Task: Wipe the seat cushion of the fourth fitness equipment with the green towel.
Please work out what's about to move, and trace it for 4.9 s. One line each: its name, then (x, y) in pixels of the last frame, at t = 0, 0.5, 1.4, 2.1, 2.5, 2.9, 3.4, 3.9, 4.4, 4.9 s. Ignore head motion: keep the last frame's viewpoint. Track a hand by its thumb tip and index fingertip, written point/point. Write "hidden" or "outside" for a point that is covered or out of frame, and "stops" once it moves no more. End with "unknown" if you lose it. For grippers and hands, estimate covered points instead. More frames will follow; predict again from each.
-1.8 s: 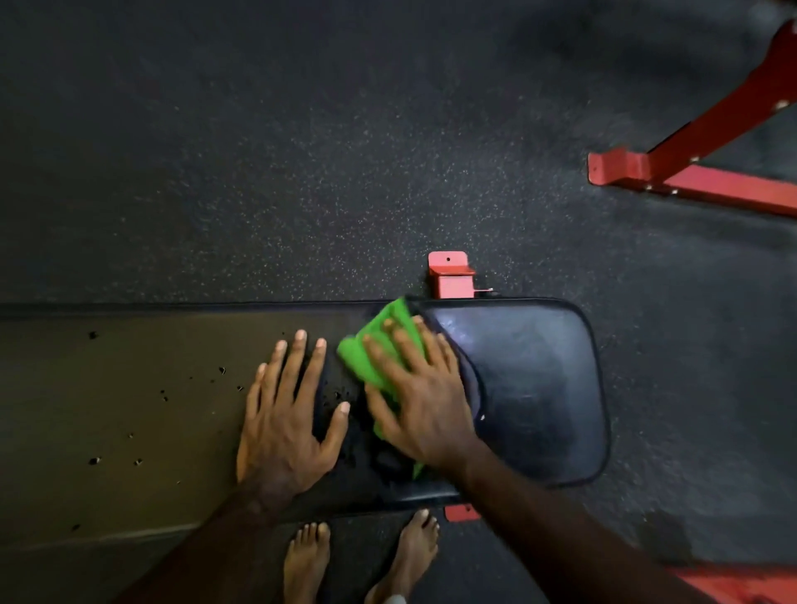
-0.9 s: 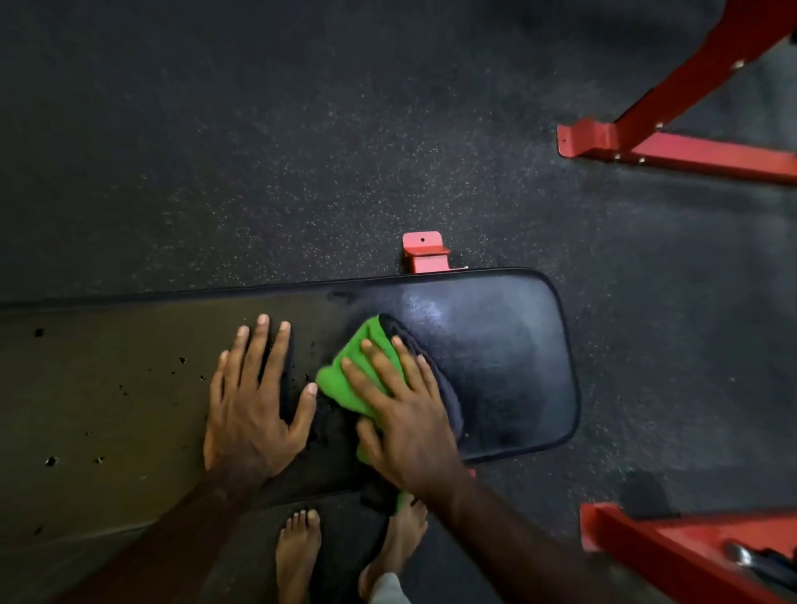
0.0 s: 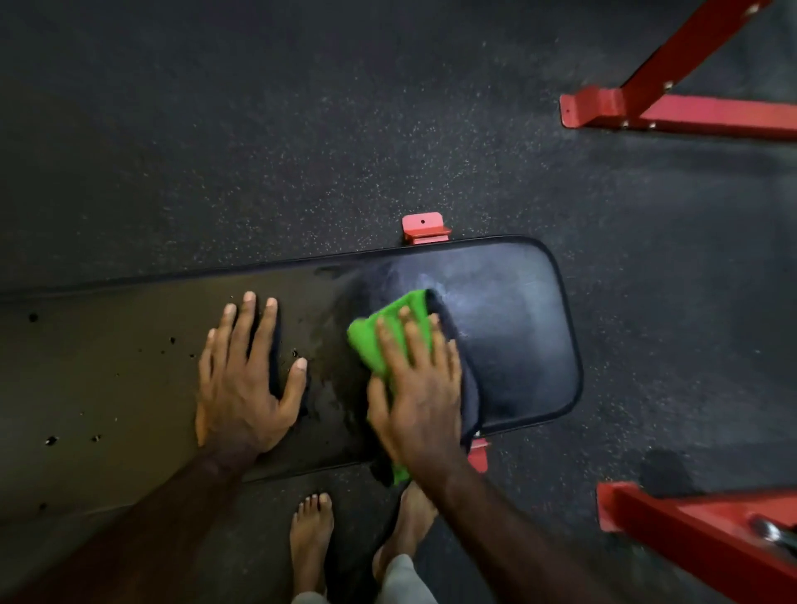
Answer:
green and grey towel: (411, 371) (424, 388) (499, 312) (407, 325) (338, 334) (314, 341) (279, 329) (235, 331) (235, 345) (245, 417)
left hand: (299, 361)/(264, 303) (338, 352)/(298, 296) (441, 355)/(418, 306) (333, 351)/(308, 312) (226, 367)/(193, 327) (177, 385)/(148, 342) (157, 385)/(143, 343) (166, 390)/(147, 344) (166, 389)/(147, 345) (155, 395)/(145, 344)
right hand: (375, 383)/(383, 321) (389, 421)/(385, 354) (480, 310)/(474, 260) (363, 314)/(374, 265) (287, 324)/(297, 276) (270, 315)/(293, 267) (228, 304)/(254, 261) (179, 314)/(199, 271) (193, 360)/(191, 299) (233, 459)/(191, 392)

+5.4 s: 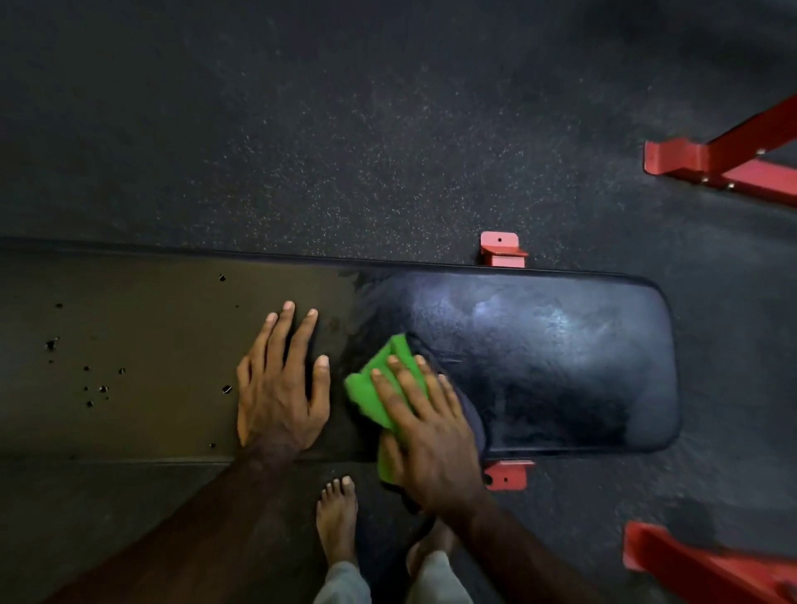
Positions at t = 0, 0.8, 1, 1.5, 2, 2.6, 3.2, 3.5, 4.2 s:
green and grey towel: (411, 408) (398, 428) (437, 389) (449, 343) (372, 318) (282, 323) (281, 321) (283, 322) (276, 323)
left hand: (320, 361)/(305, 316) (322, 361)/(303, 316) (322, 360)/(304, 316) (323, 361)/(305, 317) (319, 369)/(299, 316) (136, 318)/(120, 280) (136, 300)/(104, 255) (136, 302)/(103, 257) (144, 304)/(107, 259)
right hand: (389, 435)/(382, 369) (366, 445)/(376, 378) (423, 395)/(434, 338) (432, 325)/(464, 282) (337, 300)/(363, 256) (247, 315)/(256, 259) (247, 321)/(262, 261) stops

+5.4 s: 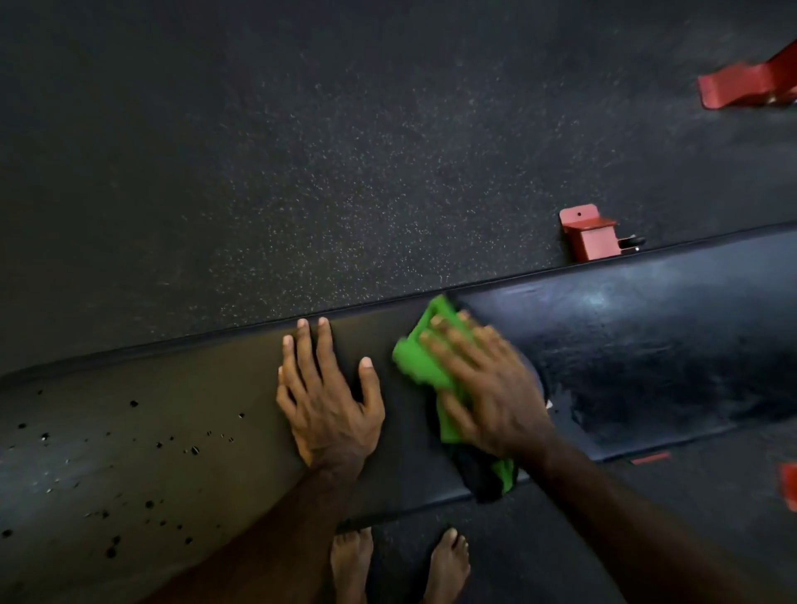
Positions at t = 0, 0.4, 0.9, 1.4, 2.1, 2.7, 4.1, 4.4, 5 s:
green and grey towel: (468, 386) (470, 399) (484, 376) (508, 389) (513, 442) (502, 402) (377, 415) (354, 450) (366, 382)
left hand: (360, 361)/(315, 328) (361, 363)/(315, 328) (363, 363)/(316, 327) (360, 360)/(316, 326) (359, 361)/(313, 327) (360, 358)/(314, 326) (252, 440)/(217, 397) stops
right hand: (443, 391)/(430, 332) (446, 409)/(429, 349) (456, 369)/(462, 309) (485, 371)/(514, 321) (494, 462)/(495, 394) (480, 384)/(507, 331) (342, 403)/(368, 343) (339, 466)/(327, 395) (337, 364)/(359, 309)

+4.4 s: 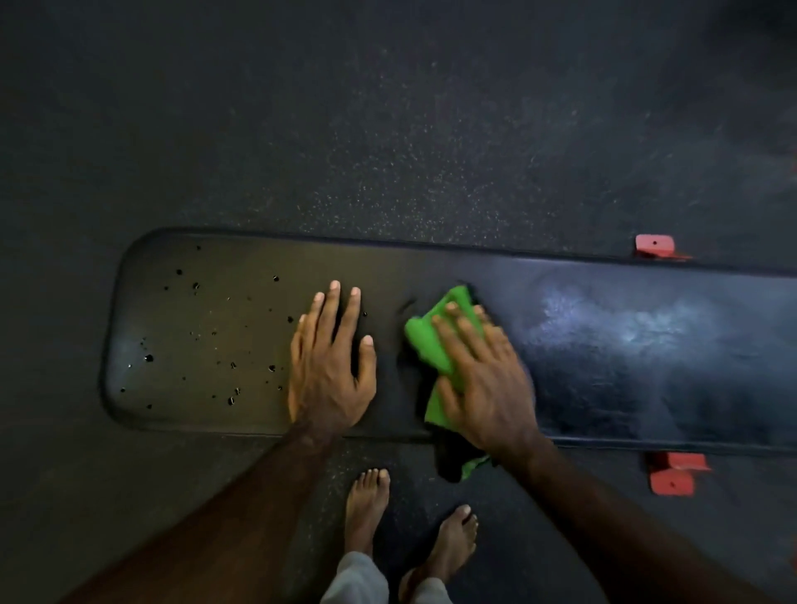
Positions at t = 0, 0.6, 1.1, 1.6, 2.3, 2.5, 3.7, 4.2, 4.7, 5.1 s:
green and grey towel: (458, 370) (478, 315) (450, 297) (422, 302) (448, 349) (442, 397) (412, 351) (425, 294) stops
left hand: (362, 339)/(346, 291) (365, 340)/(348, 293) (364, 342)/(347, 293) (364, 341)/(348, 293) (364, 341)/(347, 293) (364, 341)/(346, 292) (361, 343)/(343, 293) (365, 343)/(344, 292) (287, 307)/(278, 274) (264, 264)/(245, 226)
right hand: (441, 381)/(442, 317) (458, 291)/(485, 250) (422, 266)/(452, 239) (387, 285)/(399, 249) (424, 345)/(454, 291) (422, 431)/(418, 359) (383, 365)/(386, 301) (403, 271)/(414, 228) (401, 273)/(429, 232) (399, 273)/(430, 234)

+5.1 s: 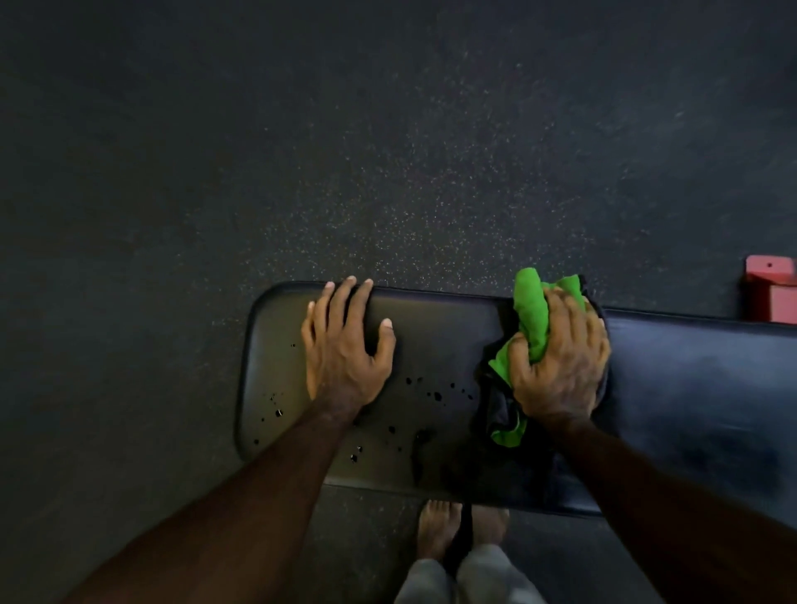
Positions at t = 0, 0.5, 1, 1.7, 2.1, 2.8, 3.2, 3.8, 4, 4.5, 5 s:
green and grey towel: (544, 356) (454, 348) (430, 339) (427, 354) (413, 353) (384, 334) (396, 362) (398, 439) (461, 456) (445, 475) (327, 478)
left hand: (383, 323)/(363, 282) (381, 323)/(360, 283) (381, 325)/(364, 285) (318, 313)/(321, 278) (295, 310)/(308, 282) (301, 309)/(306, 281) (329, 328)/(318, 284) (373, 400)/(385, 344) (382, 421)/(390, 364) (373, 461)/(385, 399) (309, 403)/(309, 353)
right hand: (521, 338)/(553, 294) (420, 320)/(440, 282) (402, 317)/(419, 282) (410, 331)/(452, 291) (399, 330)/(443, 293) (377, 306)/(401, 269) (380, 349)/(411, 302) (364, 446)/(391, 382) (448, 444)/(505, 408) (418, 464)/(476, 436) (285, 493)/(322, 440)

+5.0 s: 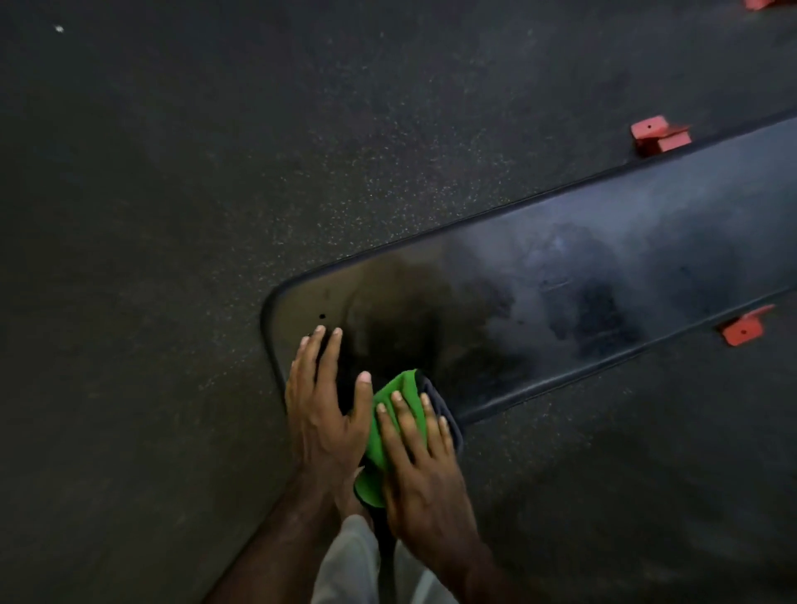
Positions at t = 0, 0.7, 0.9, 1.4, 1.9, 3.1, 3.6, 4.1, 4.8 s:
green and grey towel: (406, 436) (389, 386) (338, 397) (342, 310) (290, 361) (349, 440) (380, 420) (335, 435) (370, 295)
left hand: (361, 373)/(336, 333) (272, 418)/(294, 407) (263, 410)/(284, 392) (236, 381)/(242, 362) (243, 381)/(251, 363) (230, 392)/(250, 370) (238, 390)/(258, 371) (234, 396)/(270, 379) (287, 335)/(257, 319)
right hand: (375, 470)/(385, 405) (362, 386)/(384, 328) (333, 421)/(303, 366) (314, 307)/(331, 257) (259, 377)/(235, 336) (347, 488)/(305, 436) (356, 440)/(375, 380) (301, 486)/(290, 422) (338, 303)/(368, 254)

